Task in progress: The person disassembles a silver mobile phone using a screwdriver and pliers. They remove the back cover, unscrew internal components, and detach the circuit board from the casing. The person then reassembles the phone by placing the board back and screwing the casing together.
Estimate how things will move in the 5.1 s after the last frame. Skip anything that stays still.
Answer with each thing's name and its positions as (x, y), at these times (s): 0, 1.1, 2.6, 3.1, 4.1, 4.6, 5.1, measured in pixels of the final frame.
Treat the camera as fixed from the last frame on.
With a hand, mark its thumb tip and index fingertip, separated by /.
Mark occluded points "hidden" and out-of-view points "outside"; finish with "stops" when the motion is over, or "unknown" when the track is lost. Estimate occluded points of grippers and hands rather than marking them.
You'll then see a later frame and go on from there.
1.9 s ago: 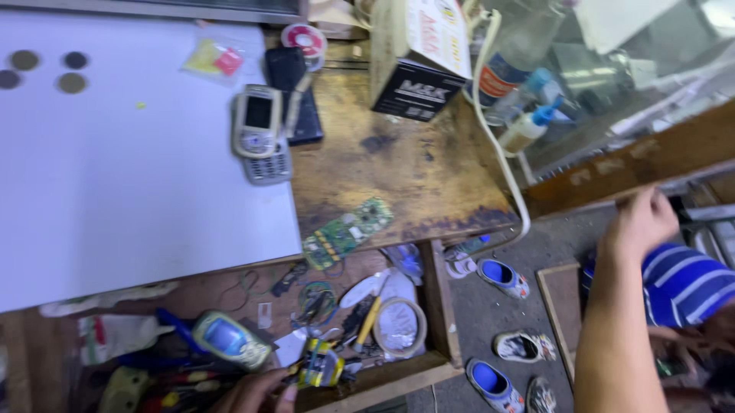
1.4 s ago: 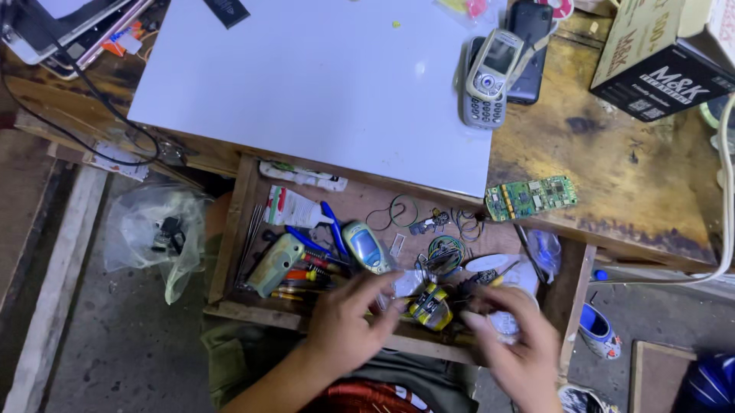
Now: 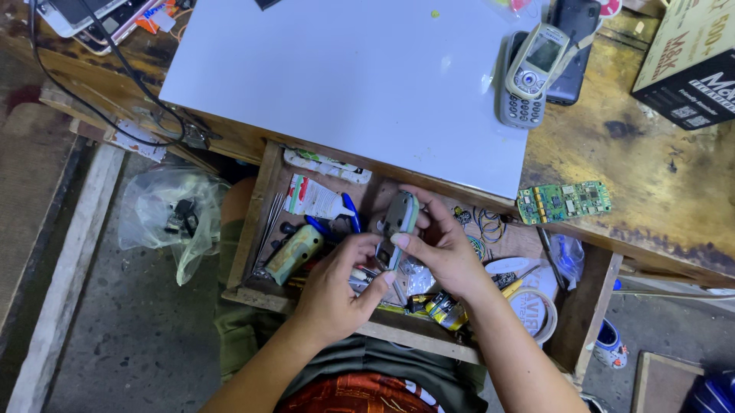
pale green phone back cover: (294, 254) (301, 251) (305, 269) stops
flat metal pry tool: hidden hidden hidden (377, 264) (339, 229) (366, 230) hidden
left hand: (393, 275)/(377, 241) (290, 230)/(281, 207) (361, 291)/(367, 289) (367, 276)/(362, 264) (379, 229)/(375, 221) (387, 228)/(382, 217) (399, 240)/(403, 230)
right hand: (398, 241)/(402, 189) (385, 255)/(390, 205) (388, 247)/(401, 198) (388, 247)/(401, 198) (384, 239)/(402, 196) (385, 242)/(402, 201) (393, 248)/(409, 200)

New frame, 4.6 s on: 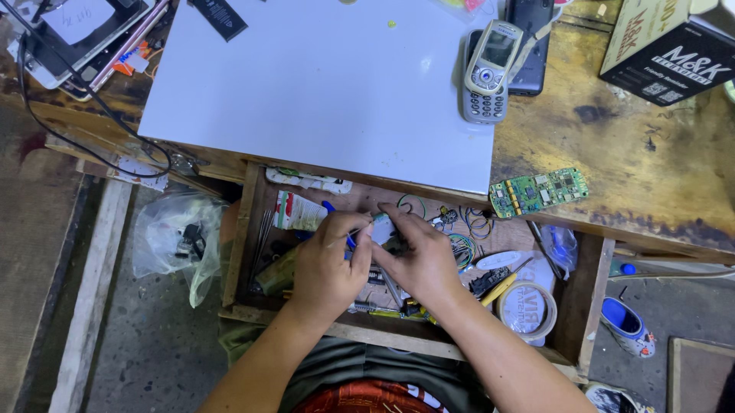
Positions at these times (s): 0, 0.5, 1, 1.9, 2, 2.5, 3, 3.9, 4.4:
silver mobile phone: (380, 228) (387, 225) (390, 221) (387, 219) (387, 220) (384, 228) (374, 229) (427, 249) (419, 252)
flat metal pry tool: (348, 234) hidden hidden hidden hidden (333, 198) (305, 198) (278, 225) (286, 231)
left hand: (369, 231)/(362, 221) (381, 242)/(383, 232) (386, 241)/(389, 235) (385, 244)/(382, 232) (383, 234)/(376, 222) (370, 214)/(359, 205) (327, 216)/(333, 200) (313, 249)/(301, 228) (319, 247)/(309, 230)
right hand: (371, 246)/(385, 204) (381, 251)/(392, 203) (389, 251)/(397, 202) (384, 247)/(393, 201) (382, 248)/(392, 203) (377, 251)/(396, 212) (373, 252)/(383, 213) (445, 222)/(406, 201) (435, 224)/(395, 206)

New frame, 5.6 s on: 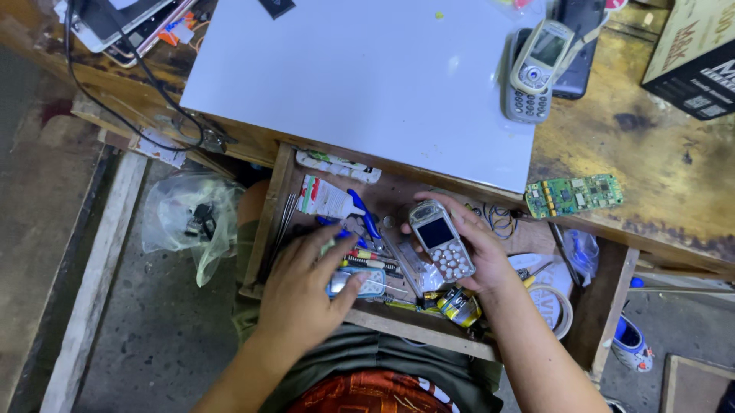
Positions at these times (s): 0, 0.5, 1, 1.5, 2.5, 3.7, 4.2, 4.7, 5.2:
silver mobile phone: (441, 241) (438, 241) (438, 238) (430, 233) (424, 235) (514, 267) (508, 269) stops
teal phone front cover: (357, 282) (355, 282) (204, 228) (183, 276) (202, 220) stops
pale green phone back cover: hidden hidden (183, 215) (187, 294) hidden hidden hidden hidden hidden
left hand: (361, 276)/(351, 237) (337, 287)/(321, 242) (208, 230)/(199, 204) (182, 284)/(187, 288) (238, 293)/(244, 296) (396, 245)/(395, 235) (397, 247)/(394, 238) stops
right hand: (457, 216)/(419, 193) (455, 217)/(418, 195) (452, 214)/(418, 195) (441, 209)/(414, 196) (434, 210)/(408, 200) (543, 251)/(519, 231) (535, 253)/(509, 234) stops

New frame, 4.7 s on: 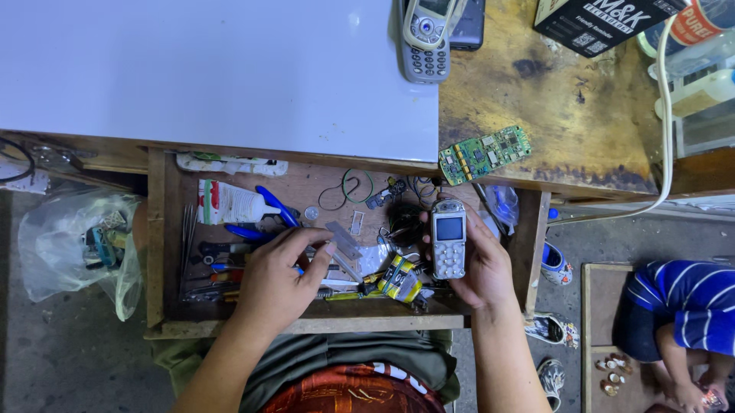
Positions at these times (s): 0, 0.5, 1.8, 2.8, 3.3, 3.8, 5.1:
silver mobile phone: (449, 239) (447, 240) (379, 244) (360, 240) stops
small black-capped screwdriver: hidden hidden (265, 289) (304, 260) (309, 248) (309, 245) (331, 254)
left hand: (331, 247)/(326, 235) (332, 249)/(329, 235) (281, 291)/(271, 280) (307, 272)/(305, 246) (325, 256)/(303, 249) (323, 254)/(303, 247) (340, 265)/(327, 255)
right hand: (472, 219)/(445, 202) (472, 219)/(445, 197) (399, 266)/(404, 223) (380, 267)/(384, 230) stops

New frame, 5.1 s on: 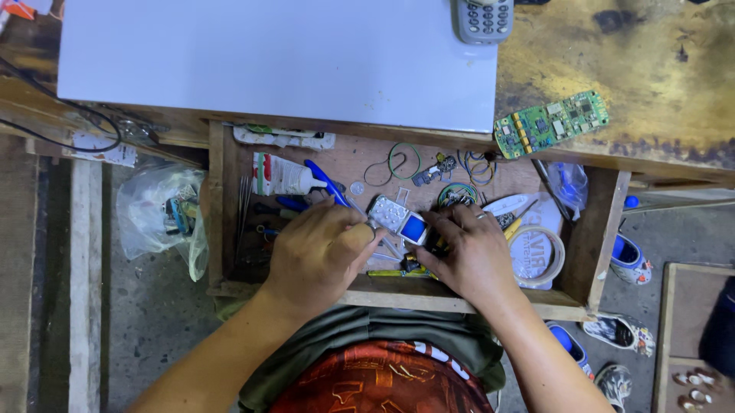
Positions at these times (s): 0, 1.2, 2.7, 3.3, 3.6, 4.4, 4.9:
small black-capped screwdriver: (370, 228) (361, 227) (364, 194) (389, 207) (392, 189) (393, 198) (393, 192)
left hand: (378, 240)/(365, 228) (380, 237)/(353, 227) (383, 211)/(359, 193) (397, 215)/(396, 193) (396, 206)/(387, 176) (403, 198)/(392, 183) (403, 207)/(388, 181)

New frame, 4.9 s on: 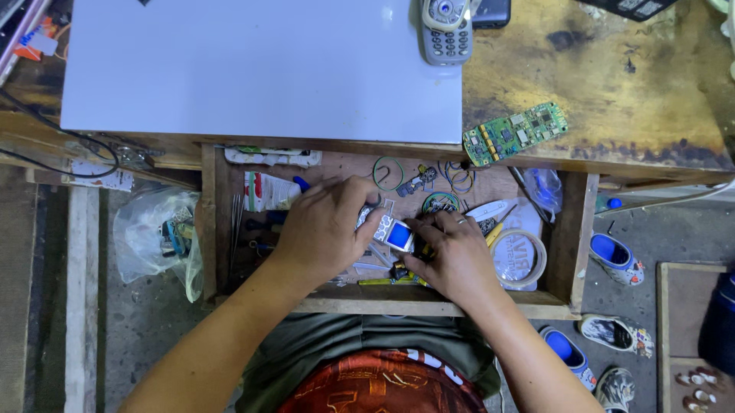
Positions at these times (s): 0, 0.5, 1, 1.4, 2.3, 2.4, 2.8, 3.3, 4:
silver mobile phone: (392, 232) (391, 234) (391, 234) (400, 241) (404, 240) (395, 235) (399, 238) (386, 230) (386, 231)
small black-capped screwdriver: (373, 203) (380, 208) (381, 207) (388, 211) (402, 218) (404, 219) (390, 218) (357, 226) (359, 231)
left hand: (384, 216)/(368, 193) (391, 222)/(372, 203) (391, 223)/(372, 204) (408, 229)/(409, 212) (413, 227)/(402, 208) (406, 227)/(405, 207) (409, 219)/(393, 200) (383, 237)/(350, 215) (383, 240)/(354, 224)

